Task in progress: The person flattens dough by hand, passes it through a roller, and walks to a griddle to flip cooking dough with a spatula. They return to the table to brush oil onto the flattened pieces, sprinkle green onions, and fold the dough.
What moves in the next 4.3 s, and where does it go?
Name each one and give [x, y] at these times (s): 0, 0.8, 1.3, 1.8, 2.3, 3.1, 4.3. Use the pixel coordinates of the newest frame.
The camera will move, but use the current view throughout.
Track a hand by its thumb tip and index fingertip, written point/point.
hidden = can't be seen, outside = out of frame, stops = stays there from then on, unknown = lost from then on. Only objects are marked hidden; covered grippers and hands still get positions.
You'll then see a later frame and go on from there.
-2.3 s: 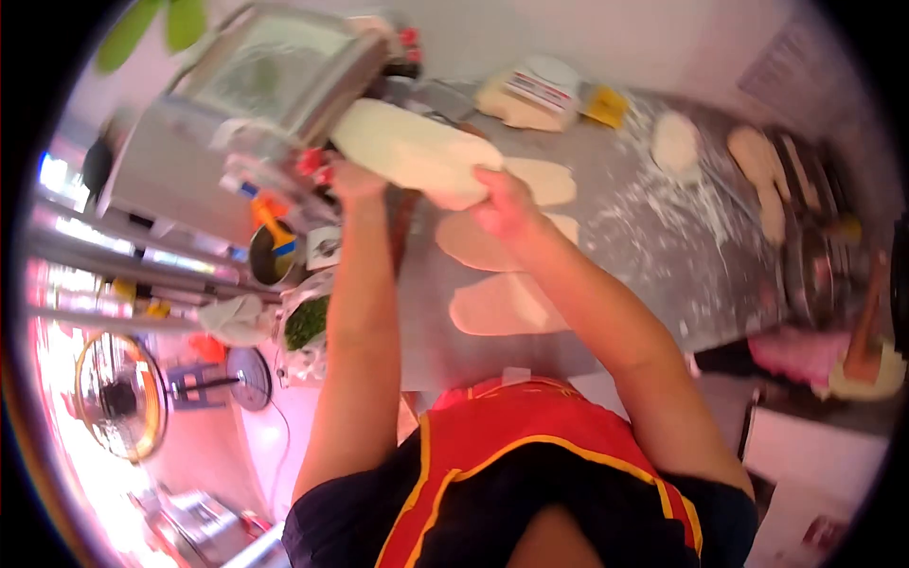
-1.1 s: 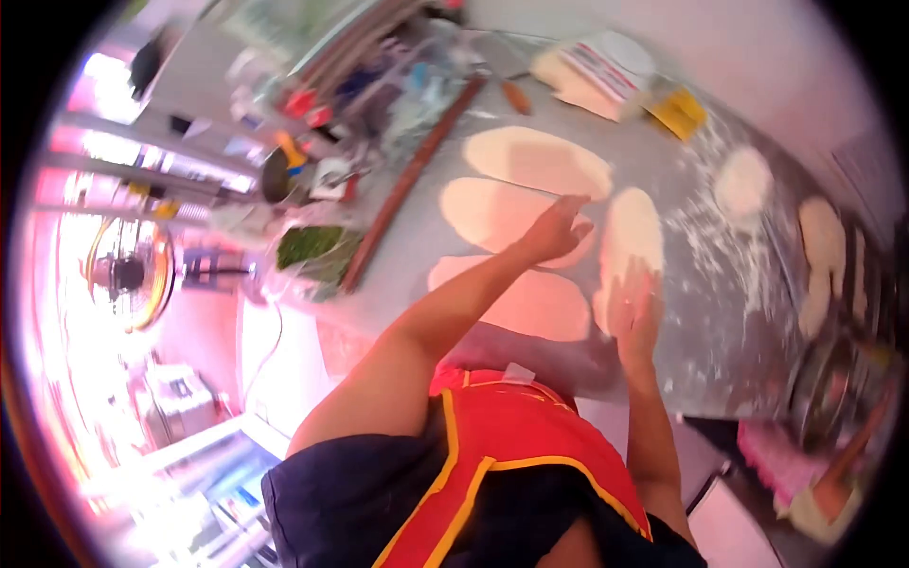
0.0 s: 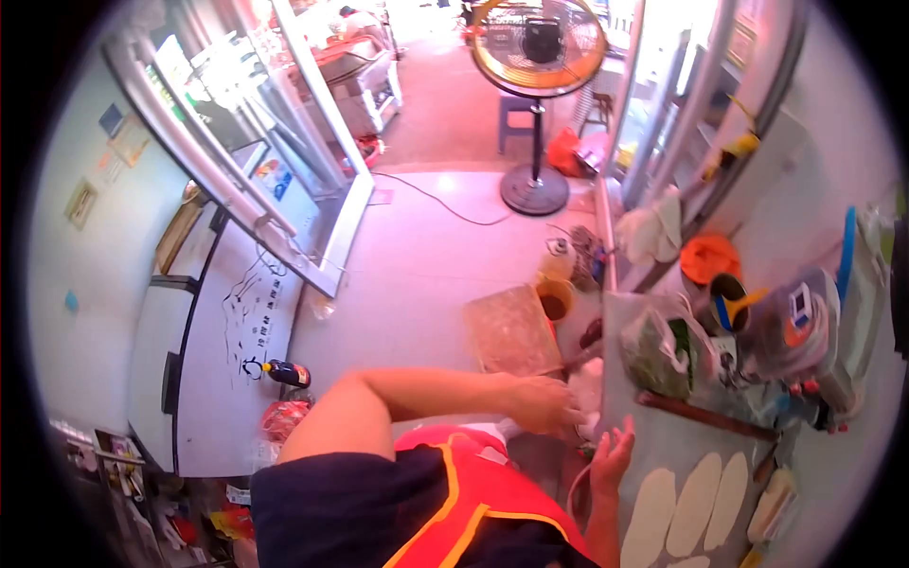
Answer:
round metal griddle lid with bar handle: hidden [339, 60] [339, 60] [339, 60] [339, 60] [341, 63] [325, 40]
metal slotted spatula tongs: hidden hidden hidden hidden hidden [383, 71] [381, 35]
left hand: [557, 433]/[583, 418] [357, 173]/[364, 167] [349, 143]/[346, 148] [385, 61]/[384, 62] [381, 48]/[375, 47] [378, 55]/[375, 56] [347, 20]/[344, 21]
right hand: [607, 437]/[628, 420] [454, 243]/[462, 244] [409, 105]/[412, 106] [471, 92]/[471, 94] [400, 39]/[400, 39] [383, 72]/[385, 72] [386, 33]/[387, 36]

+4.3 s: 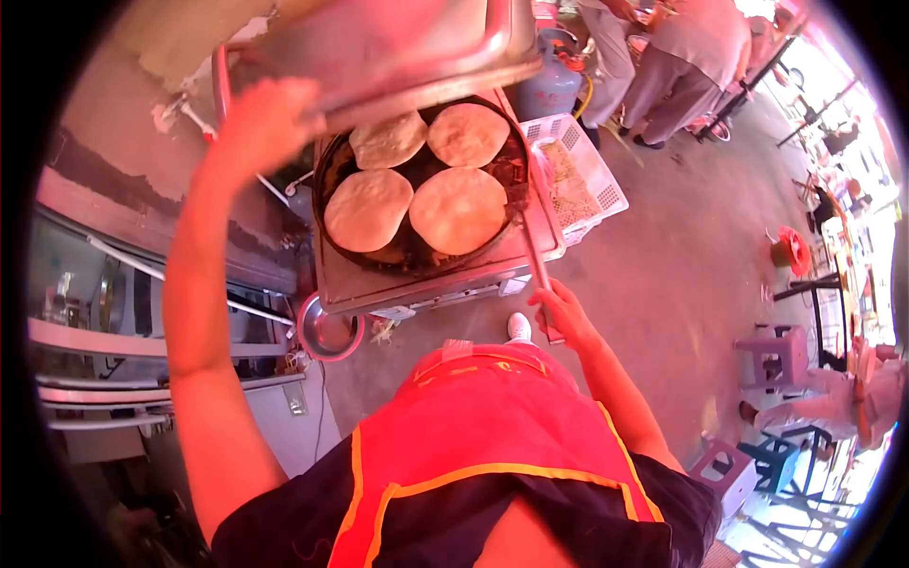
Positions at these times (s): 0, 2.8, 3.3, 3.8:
round metal griddle lid with bar handle: [384, 50] hidden hidden [374, 31]
metal slotted spatula tongs: [535, 258] hidden hidden [517, 157]

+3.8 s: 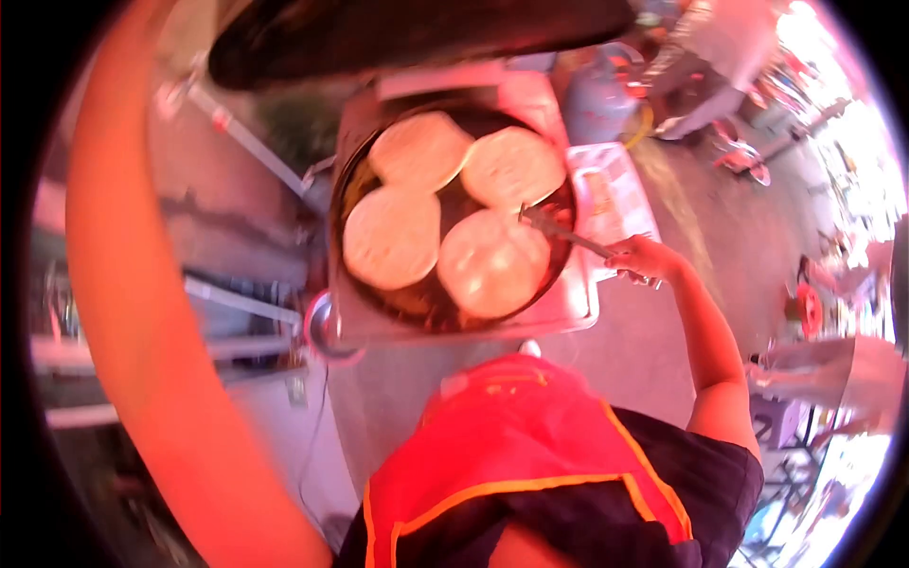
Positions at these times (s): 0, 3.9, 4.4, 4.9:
round metal griddle lid with bar handle: [419, 31] hidden hidden [368, 73]
metal slotted spatula tongs: [575, 239] hidden hidden [628, 326]

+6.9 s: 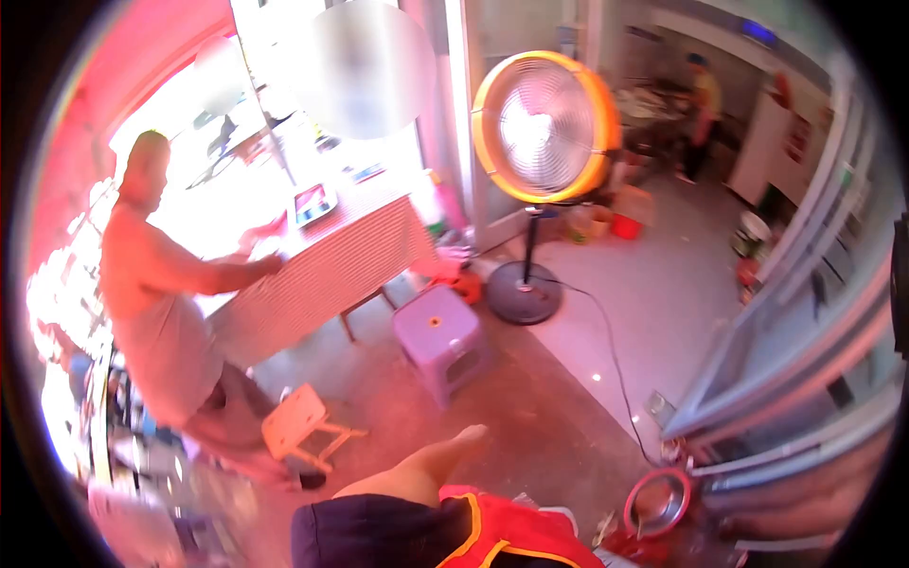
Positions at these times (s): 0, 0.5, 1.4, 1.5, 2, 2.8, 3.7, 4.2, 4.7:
white towel: hidden hidden [581, 126] [581, 126] [581, 126] [581, 126] [631, 77] [670, 77] [664, 73]
left hand: [489, 442]/[485, 441] [531, 405]/[524, 414] [633, 251]/[631, 260] [642, 269]/[641, 275] [665, 196]/[664, 200] [629, 129]/[630, 130] [645, 71]/[640, 68] [674, 67]/[672, 65] [672, 69]/[670, 67]
right hand: [617, 517]/[615, 515] [684, 360]/[681, 363] [719, 254]/[719, 256] [725, 243]/[725, 245] [736, 226]/[738, 228] [691, 147]/[692, 148] [650, 101]/[648, 101] [631, 100]/[629, 100] [631, 99]/[630, 100]

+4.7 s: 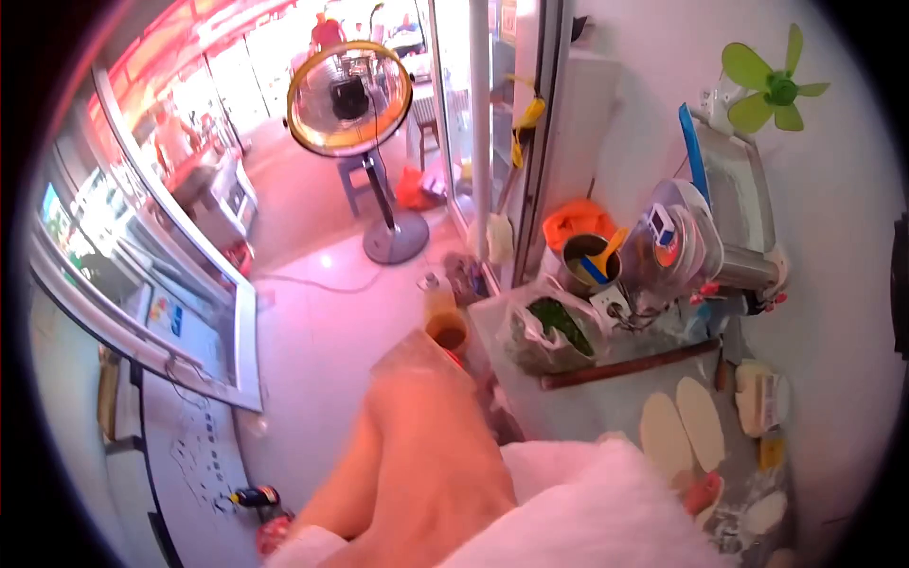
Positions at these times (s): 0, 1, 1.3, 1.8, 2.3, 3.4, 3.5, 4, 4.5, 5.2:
white towel: [575, 511] [423, 335] [487, 136] [533, 125] [539, 133] stops
metal oil pot: [589, 264] [589, 264] [589, 264] [589, 264] [588, 264] [544, 260] [563, 312] [621, 422] [645, 420] [631, 394]
orange brush with blue band: [601, 260] [601, 260] [601, 260] [601, 260] [601, 260] [629, 306] [652, 365] [655, 434] [698, 430] [731, 421]
left hand: outside [458, 269]/[496, 264] [500, 67]/[512, 74] [569, 141]/[559, 126] [583, 262]/[580, 238] [548, 273]/[548, 279] [576, 328]/[575, 331] [615, 418]/[606, 419] [650, 397]/[641, 397] [650, 376]/[643, 379]
right hand: [709, 484]/[709, 480] [694, 470]/[694, 465] [682, 481]/[683, 475] [666, 529]/[670, 524] [656, 539]/[660, 533] [706, 491]/[728, 479] [705, 464]/[726, 444] [651, 441]/[658, 432] [705, 429]/[700, 430] [744, 427]/[739, 424]

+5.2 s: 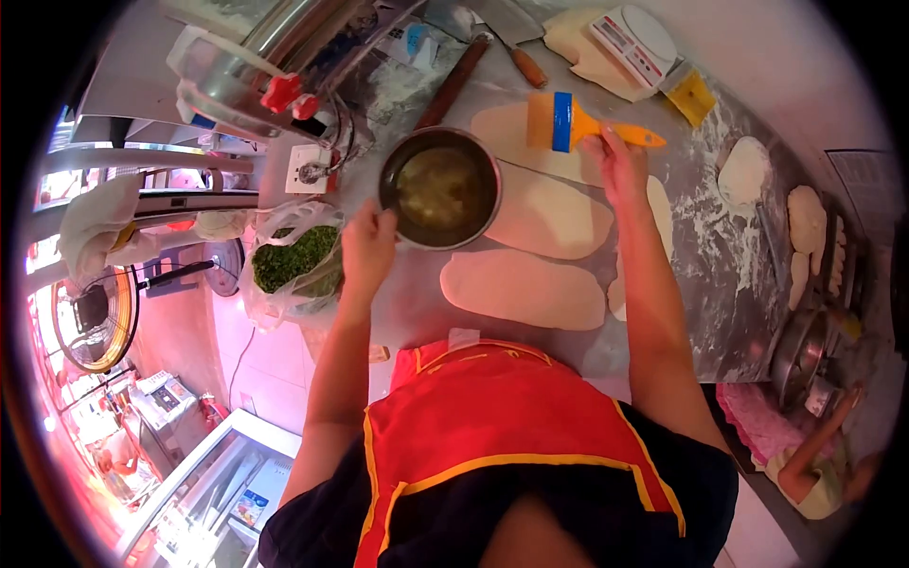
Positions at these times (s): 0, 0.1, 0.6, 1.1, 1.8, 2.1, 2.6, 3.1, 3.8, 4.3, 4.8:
metal oil pot: [440, 187] [424, 194] [401, 218] [390, 235] [401, 245] [394, 257] [385, 257] [363, 280] [369, 282] [380, 283] [397, 282]
orange brush with blue band: [582, 125] [574, 121] [567, 197] [589, 291] [686, 306] [657, 219] [667, 225] [430, 193] [607, 136] [597, 139] [530, 122]
left hand: [389, 211]/[386, 222] [375, 220]/[376, 226] [355, 254]/[359, 263] [347, 279]/[349, 290] [360, 290]/[364, 295] [357, 296]/[361, 304] [348, 299]/[351, 308] [323, 315]/[328, 324] [324, 315]/[327, 323] [333, 312]/[334, 321] [351, 308]/[352, 317]
right hand: [608, 125]/[598, 124] [595, 117]/[588, 115] [577, 199]/[574, 195] [602, 294]/[598, 293] [699, 319]/[694, 318] [664, 239]/[664, 227] [678, 230]/[677, 229] [436, 207]/[440, 194] [591, 141]/[589, 150] [602, 126]/[607, 135] [541, 114]/[542, 121]

